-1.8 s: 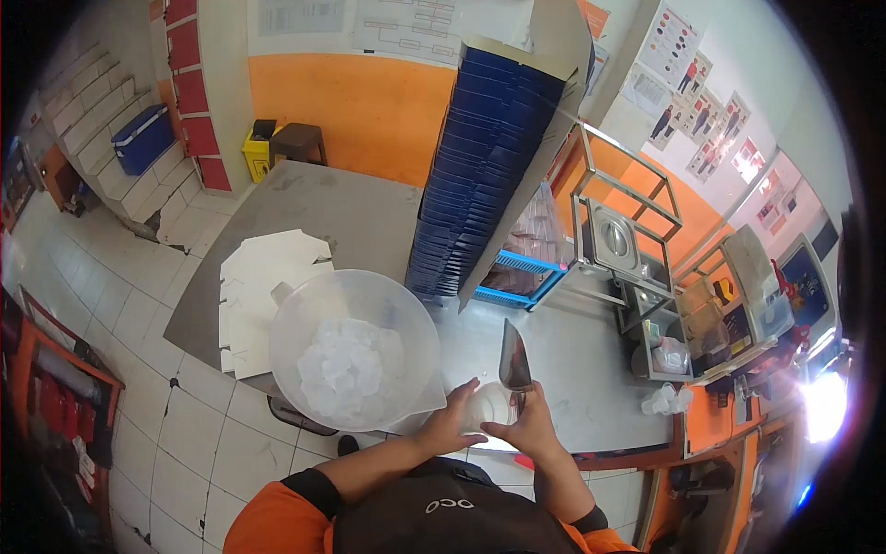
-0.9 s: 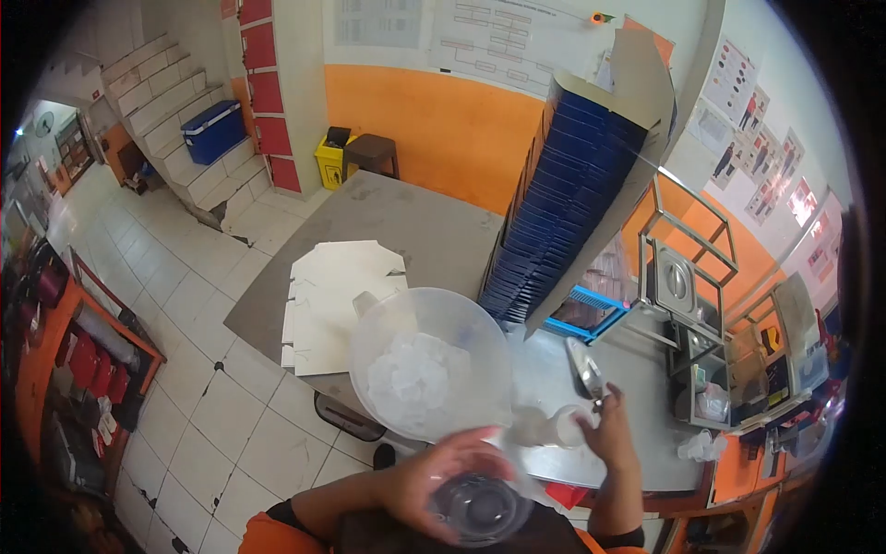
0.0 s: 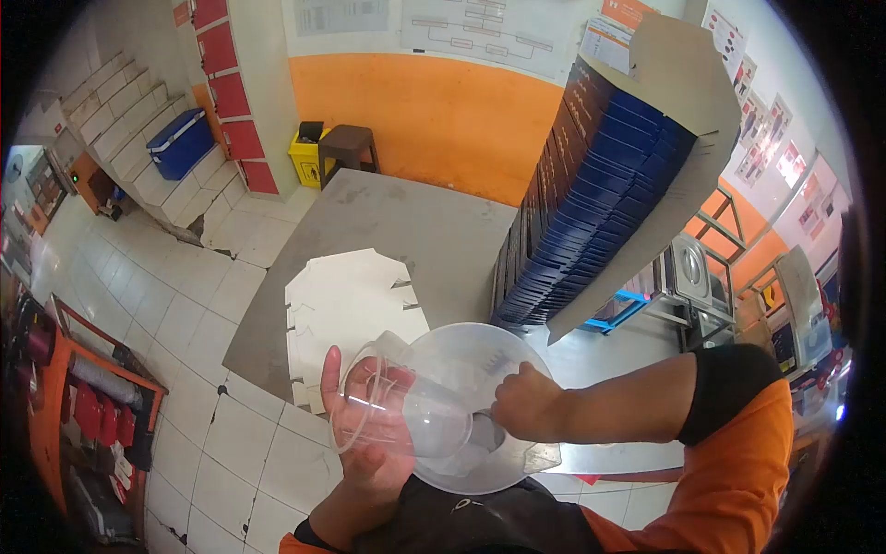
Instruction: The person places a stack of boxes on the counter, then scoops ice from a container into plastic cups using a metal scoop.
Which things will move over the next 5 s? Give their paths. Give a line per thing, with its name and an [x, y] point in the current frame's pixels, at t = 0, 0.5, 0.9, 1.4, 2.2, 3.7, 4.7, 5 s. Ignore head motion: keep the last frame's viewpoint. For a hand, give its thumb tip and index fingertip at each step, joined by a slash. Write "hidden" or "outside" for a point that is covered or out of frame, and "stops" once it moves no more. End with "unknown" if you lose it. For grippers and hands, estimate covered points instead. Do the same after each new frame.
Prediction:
metal ice scoop: [485, 429] [486, 424] [492, 413] [524, 374] [585, 395] [476, 427] [587, 384] [539, 338]
clear plastic cup: [399, 411] [410, 399] [358, 450] [434, 415] [447, 399] [402, 372] [436, 413] [270, 392]
left hand: [371, 449]/[335, 346] [410, 432]/[345, 336] [408, 489]/[278, 375] [438, 447]/[385, 368] [477, 445]/[390, 328] [444, 412]/[324, 322] [465, 460]/[368, 330] [306, 435]/[205, 333]
right hand: [505, 422]/[507, 418] [510, 403]/[497, 403] [523, 391]/[506, 394] [570, 359]/[550, 355] [667, 394]/[664, 377] [519, 402]/[501, 400] [697, 389]/[687, 376] [632, 339]/[626, 314]

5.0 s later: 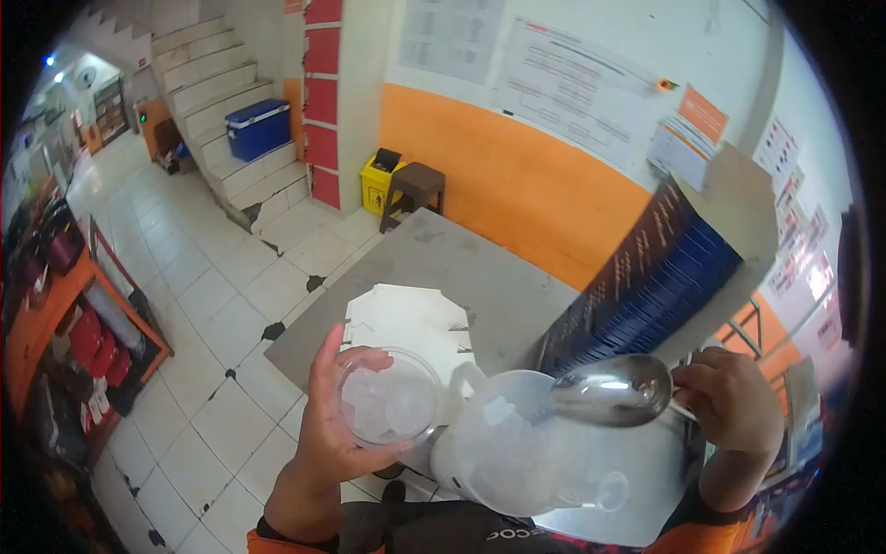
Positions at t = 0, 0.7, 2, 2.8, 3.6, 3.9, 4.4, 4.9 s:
metal ice scoop: [617, 391] [537, 320] [538, 435] [519, 455] [517, 451] [529, 453] [637, 441] [635, 446]
clear plastic cup: [389, 397] [420, 392] [420, 392] [430, 392] [418, 367] [420, 365] [539, 407] [600, 454]
left hand: [412, 442]/[339, 328] [406, 377]/[392, 333] [415, 407]/[419, 366] [438, 415]/[405, 356] [418, 392]/[386, 323] [421, 398]/[379, 310] [517, 453]/[475, 316] [571, 478]/[568, 373]
right hand: [679, 397]/[678, 380] [535, 361]/[549, 351] [561, 462]/[563, 458] [542, 471]/[544, 473] [559, 444]/[553, 445] [574, 444]/[564, 442] [690, 434]/[679, 428] [680, 440]/[670, 430]

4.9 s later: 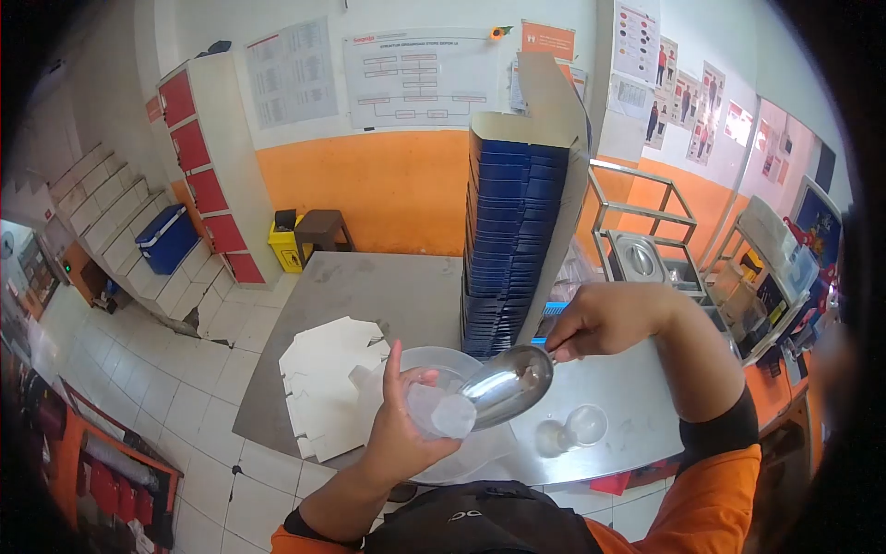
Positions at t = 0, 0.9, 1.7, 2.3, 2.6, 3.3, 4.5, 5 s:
metal ice scoop: [508, 385] [526, 333] [721, 374] [767, 418] [760, 426] [710, 389] [584, 395] [626, 368]
clear plastic cup: [438, 406] [423, 425] [677, 432] [736, 419] stops
stack of clear plastic cups: [580, 427] [580, 427] [580, 427] [580, 427] [580, 427] [607, 417] [569, 454] [606, 421]
left hand: [462, 436]/[394, 344] [474, 454]/[330, 376] [684, 458]/[674, 385] [633, 427]/[636, 386] [599, 446]/[606, 396] [609, 443]/[591, 386] [560, 484]/[548, 434] [539, 486]/[515, 443]
right hand: [561, 360]/[549, 354] [580, 370]/[576, 342] [698, 423]/[703, 422] [743, 426]/[744, 427] [742, 420]/[744, 422] [686, 413]/[687, 411] [571, 466]/[566, 430] [600, 437]/[616, 397]

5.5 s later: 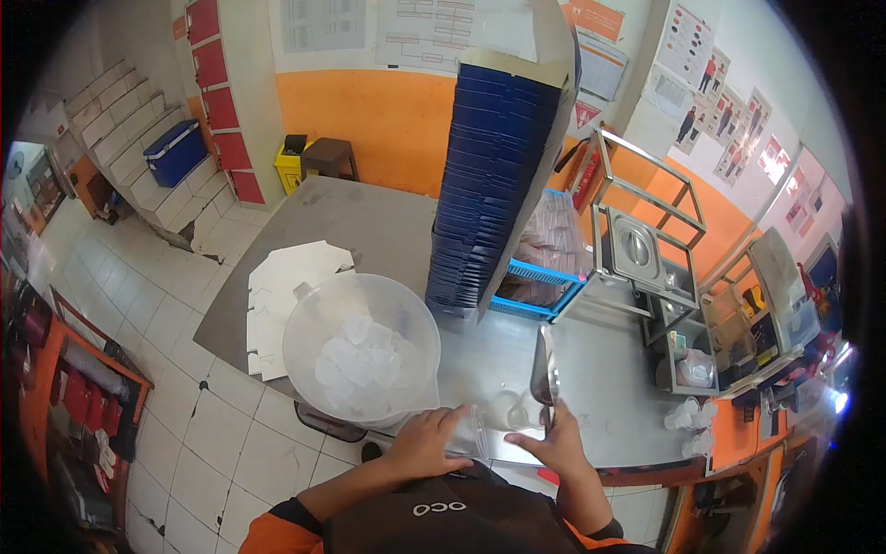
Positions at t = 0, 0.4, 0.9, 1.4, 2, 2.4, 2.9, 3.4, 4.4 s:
metal ice scoop: [544, 370] [512, 383] [545, 374] [628, 349] [537, 354] [379, 327] [379, 359] [384, 376] [383, 321]
clear plastic cup: [458, 432] [475, 442] [502, 437] [469, 424] [248, 451] [240, 302] [281, 293] [291, 298] [362, 265]
clear plastic cup: [467, 434] [484, 443] [512, 438] [578, 407] [531, 406] hidden hidden hidden hidden
left hand: [470, 462]/[466, 405] [475, 471]/[485, 419] [489, 468]/[513, 420] [478, 454]/[469, 397] [225, 479]/[272, 405] [221, 338]/[255, 272] [279, 325]/[282, 276] [295, 330]/[286, 277] [359, 296]/[359, 241]
right hand: [506, 443]/[534, 395] [494, 467]/[500, 417] [521, 463]/[531, 410] [590, 432]/[610, 381] [533, 413]/[552, 380] [419, 345]/[422, 339] [406, 359]/[410, 356] [404, 368]/[402, 364] [412, 330]/[402, 323]

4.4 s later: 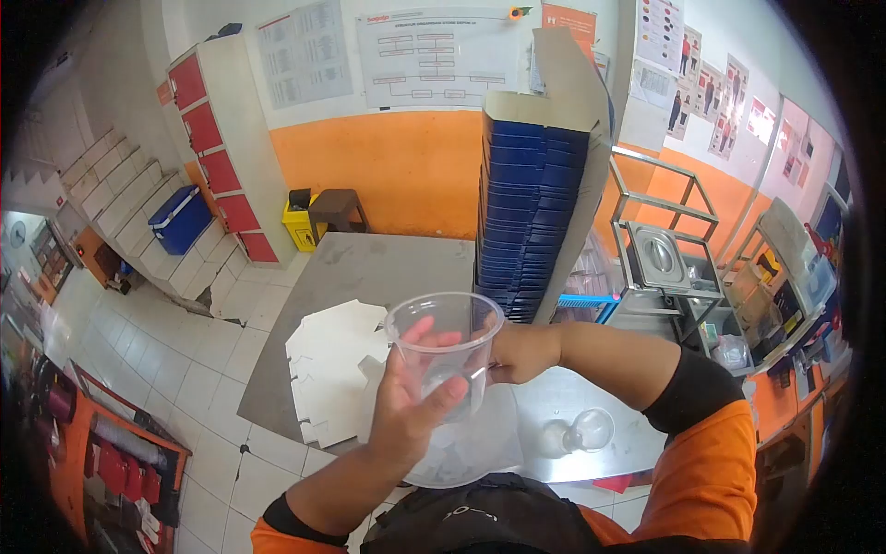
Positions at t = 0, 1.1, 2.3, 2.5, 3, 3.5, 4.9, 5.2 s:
metal ice scoop: [450, 384] [450, 413] [456, 435] [458, 431] [480, 398] [496, 369] [761, 438] [755, 439]
stack of clear plastic cups: [586, 431] [586, 431] [586, 431] [586, 431] [586, 431] [586, 431] [576, 429] [568, 423]
clear plastic cup: [444, 349] [371, 381] [378, 383] [384, 379] [332, 377] [441, 401] [729, 431] [726, 427]
left hand: [455, 384]/[429, 321] [408, 419]/[357, 348] [413, 409]/[358, 353] [417, 409]/[353, 353] [374, 409]/[304, 346] [472, 440]/[429, 374] [594, 461]/[593, 408] [590, 453]/[588, 416]
right hand: [481, 387]/[468, 381] [488, 405]/[486, 395] [479, 415]/[473, 415] [481, 412]/[476, 411] [513, 382]/[502, 377] [549, 339]/[560, 326] [733, 441]/[734, 443] [731, 437]/[732, 439]

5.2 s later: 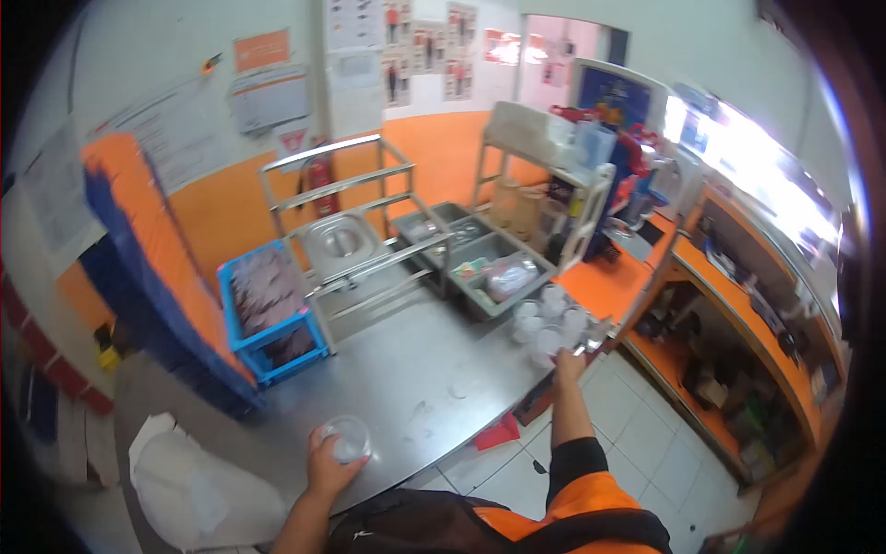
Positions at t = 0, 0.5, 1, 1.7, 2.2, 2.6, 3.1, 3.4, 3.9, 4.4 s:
metal ice scoop: [597, 334] [384, 398] [332, 419] [272, 373] [163, 469] [200, 490] [199, 507] [195, 504] [174, 468] [104, 438]
stack of clear plastic cups: [343, 440] [367, 470] [369, 477] [334, 439] [295, 468] stops
clear plastic cup: hidden hidden hidden [269, 504] [93, 520] [97, 473] [103, 473] [92, 476] [116, 501] [149, 480]
left hand: [365, 464]/[336, 432] [377, 496]/[330, 427] [367, 511]/[328, 454] [324, 518]/[256, 475] [111, 534]/[89, 515] [104, 493]/[96, 470] [114, 494]/[99, 471] [101, 499]/[88, 474] [139, 521]/[96, 491] [171, 508]/[129, 463]
right hand: [562, 349]/[567, 349] [392, 461]/[395, 422] [360, 491]/[345, 453] [309, 479]/[297, 424] [180, 451]/[179, 441] [206, 478]/[208, 475] [198, 481]/[196, 478] [195, 475]/[192, 472] [184, 444]/[180, 439] [118, 415]/[120, 412]

